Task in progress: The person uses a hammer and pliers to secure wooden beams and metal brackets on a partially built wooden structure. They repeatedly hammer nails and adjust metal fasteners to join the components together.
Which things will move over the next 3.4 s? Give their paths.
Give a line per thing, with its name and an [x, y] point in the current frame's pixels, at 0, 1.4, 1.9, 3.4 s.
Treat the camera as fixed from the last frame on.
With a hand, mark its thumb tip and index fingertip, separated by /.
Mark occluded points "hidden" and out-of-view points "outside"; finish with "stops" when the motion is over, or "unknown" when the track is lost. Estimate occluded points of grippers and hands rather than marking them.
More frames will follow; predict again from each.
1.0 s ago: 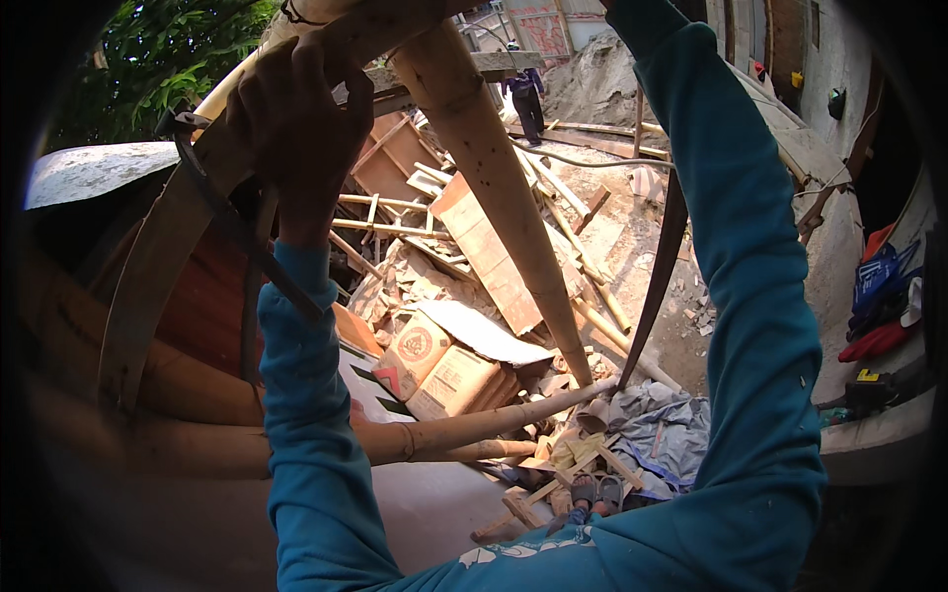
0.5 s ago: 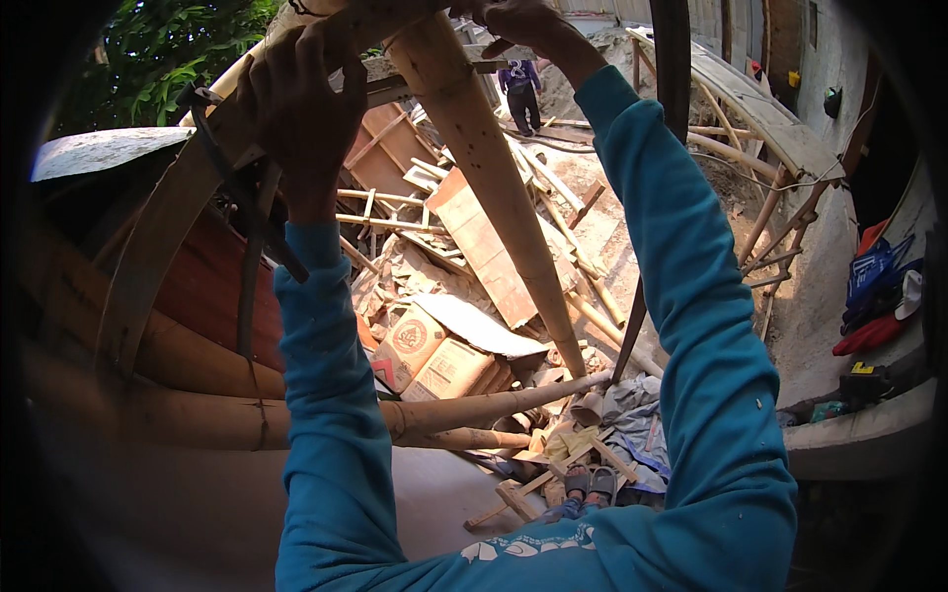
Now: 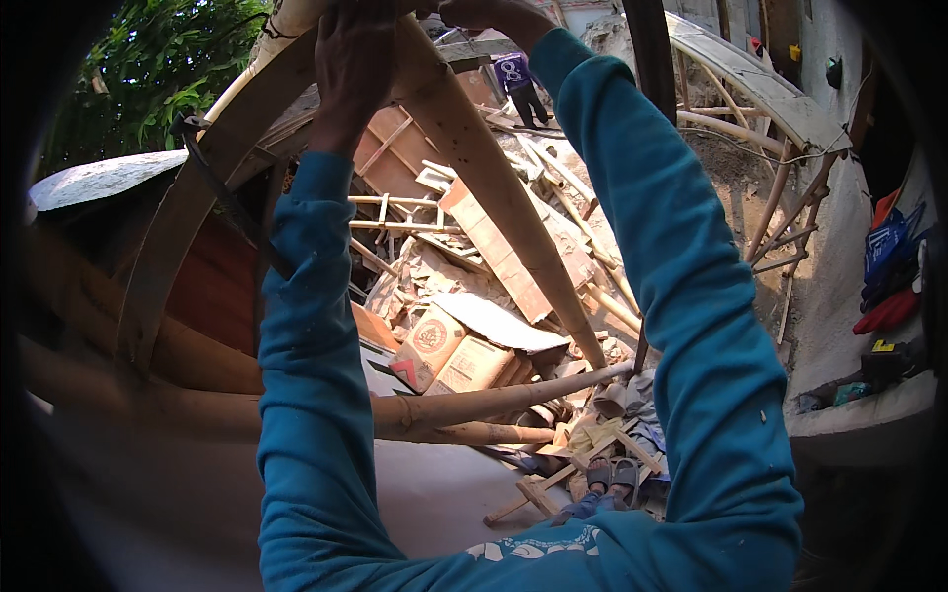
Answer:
left hand: [386, 20]/outside [392, 13]/outside [399, 9]/outside [413, 5]/outside
right hand: [430, 2]/outside outside [453, 15]/[451, 17] [453, 2]/[441, 7]

